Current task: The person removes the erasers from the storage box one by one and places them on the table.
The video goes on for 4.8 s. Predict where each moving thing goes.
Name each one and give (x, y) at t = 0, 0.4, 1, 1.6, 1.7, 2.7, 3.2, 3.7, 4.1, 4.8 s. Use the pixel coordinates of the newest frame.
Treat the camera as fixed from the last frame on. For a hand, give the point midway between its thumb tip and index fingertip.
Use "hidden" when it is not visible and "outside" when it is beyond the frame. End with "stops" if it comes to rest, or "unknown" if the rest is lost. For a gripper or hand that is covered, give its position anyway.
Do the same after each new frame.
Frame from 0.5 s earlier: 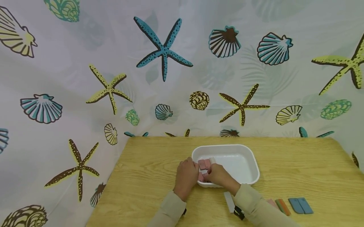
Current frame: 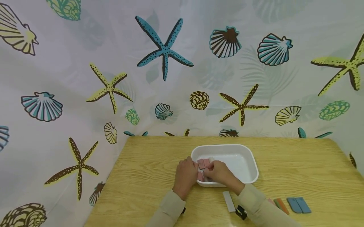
pink eraser: (207, 172) (215, 168) (242, 165) (278, 175) (285, 178) (303, 196) (312, 205) stops
right hand: (207, 168) (214, 162) (240, 158) (275, 168) (282, 171) unknown

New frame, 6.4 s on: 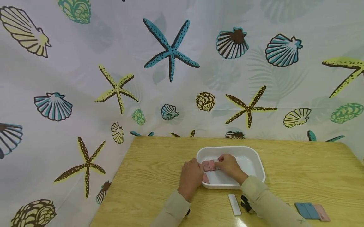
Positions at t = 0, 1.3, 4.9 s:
beige eraser: (217, 164) (236, 168) outside
right hand: (217, 160) (233, 163) (318, 194)

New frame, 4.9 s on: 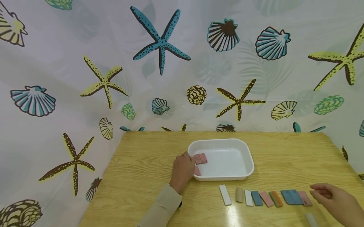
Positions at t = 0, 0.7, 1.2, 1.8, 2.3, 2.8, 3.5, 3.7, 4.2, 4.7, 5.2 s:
pink eraser: (203, 158) (203, 158) (203, 158) (203, 158) (202, 159) (201, 158) (201, 158) (201, 158) (208, 156) (222, 161) (238, 171)
right hand: (302, 182) (239, 159) (220, 157) (208, 155) (203, 155) (202, 154) (202, 155) (202, 155) (208, 154) (219, 157) (234, 165)

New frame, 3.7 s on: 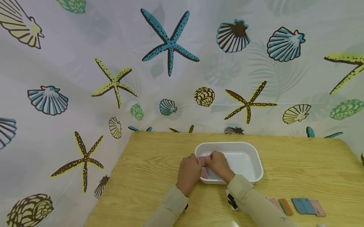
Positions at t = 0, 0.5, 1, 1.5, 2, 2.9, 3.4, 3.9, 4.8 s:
pink eraser: (208, 160) (215, 159) (230, 165) (246, 176) (265, 196) hidden hidden (302, 226) (302, 226)
right hand: (209, 158) (215, 156) (227, 160) (242, 169) (260, 188) unknown

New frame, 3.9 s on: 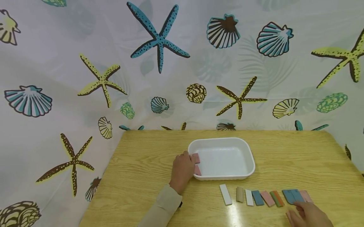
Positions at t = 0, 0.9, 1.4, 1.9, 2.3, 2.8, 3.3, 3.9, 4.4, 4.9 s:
pink eraser: (197, 171) (197, 171) (197, 171) (197, 171) (197, 171) (198, 170) (198, 169) (207, 165) (226, 168) (257, 184)
right hand: (283, 200) (221, 156) (207, 160) (199, 166) (196, 168) (197, 167) (198, 167) (205, 160) (223, 160) (253, 176)

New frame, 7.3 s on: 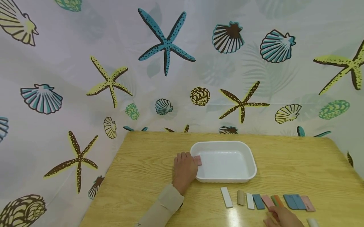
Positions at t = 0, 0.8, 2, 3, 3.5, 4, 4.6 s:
pink eraser: (197, 160) (197, 160) (198, 159) (204, 160) (226, 154) (262, 162) (291, 183)
right hand: (261, 206) (220, 164) (198, 156) (204, 154) (224, 148) (259, 155) (287, 175)

